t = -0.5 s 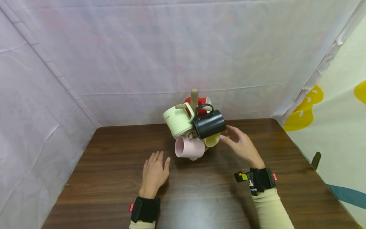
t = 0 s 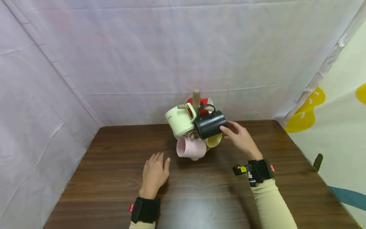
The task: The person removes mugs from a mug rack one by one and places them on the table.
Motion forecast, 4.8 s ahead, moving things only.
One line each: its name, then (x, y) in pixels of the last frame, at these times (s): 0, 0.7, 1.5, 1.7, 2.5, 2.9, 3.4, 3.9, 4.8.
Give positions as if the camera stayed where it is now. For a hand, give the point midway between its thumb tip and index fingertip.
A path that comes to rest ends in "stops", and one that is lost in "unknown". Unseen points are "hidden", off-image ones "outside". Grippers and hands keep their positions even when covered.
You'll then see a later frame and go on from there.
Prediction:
black mug: (210, 125) (211, 124) (211, 125) (211, 125) (214, 125) (216, 127) (217, 134) (216, 139) (217, 143)
right hand: (221, 124) (214, 117) (211, 117) (211, 117) (214, 118) (217, 119) (218, 124) (218, 129) (218, 134)

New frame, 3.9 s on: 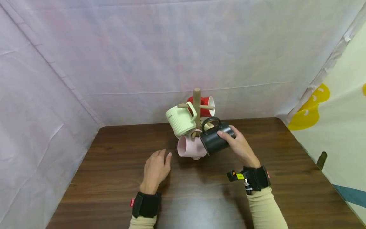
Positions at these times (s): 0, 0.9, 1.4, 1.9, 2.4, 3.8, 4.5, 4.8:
black mug: (217, 138) (218, 142) (221, 143) (219, 144) (218, 145) (215, 152) (214, 156) (213, 157)
left hand: (167, 151) (167, 149) (170, 148) (172, 148) (176, 149) (191, 149) (201, 148) (203, 148)
right hand: (219, 128) (220, 133) (222, 134) (221, 134) (219, 136) (213, 142) (210, 147) (209, 149)

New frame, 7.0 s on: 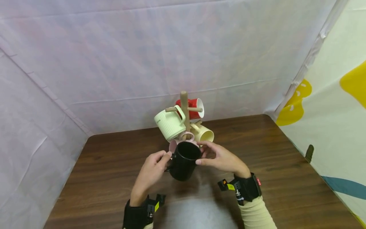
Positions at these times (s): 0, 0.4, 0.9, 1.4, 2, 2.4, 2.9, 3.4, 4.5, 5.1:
black mug: (185, 161) (177, 160) (165, 158) (150, 156) (133, 157) (126, 159) (122, 161) (119, 162) (110, 161) (106, 165)
left hand: (167, 159) (156, 158) (142, 157) (128, 158) (111, 162) (105, 164) (100, 166) (98, 169) (92, 173) (88, 176)

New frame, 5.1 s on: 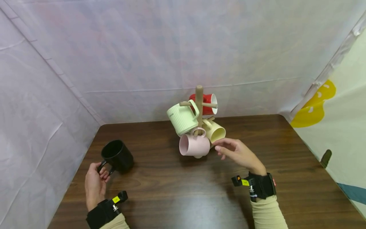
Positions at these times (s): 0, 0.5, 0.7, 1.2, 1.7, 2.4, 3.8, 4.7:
left hand: (100, 165) (99, 167) (98, 168) (97, 169) (98, 171) (101, 169) (91, 165) (120, 148)

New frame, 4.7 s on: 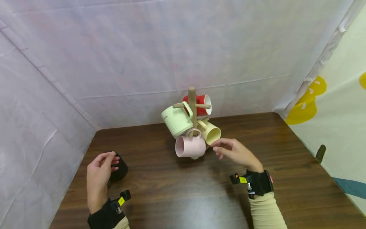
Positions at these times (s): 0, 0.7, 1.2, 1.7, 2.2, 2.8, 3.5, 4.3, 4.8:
left hand: (116, 152) (152, 141) (162, 138) (165, 131) (169, 123) (175, 120) stops

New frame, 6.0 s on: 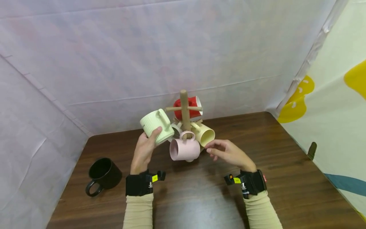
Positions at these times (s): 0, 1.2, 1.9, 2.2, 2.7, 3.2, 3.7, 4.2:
pale green ribbed mug: (157, 128) (157, 142) (158, 145) (160, 146) (163, 148) (164, 149) (164, 152) (164, 155)
left hand: (160, 128) (159, 141) (160, 144) (162, 145) (164, 146) (165, 147) (165, 150) (166, 152)
right hand: (205, 150) (203, 152) (203, 152) (202, 152) (201, 152) (199, 155) (193, 160) (189, 163)

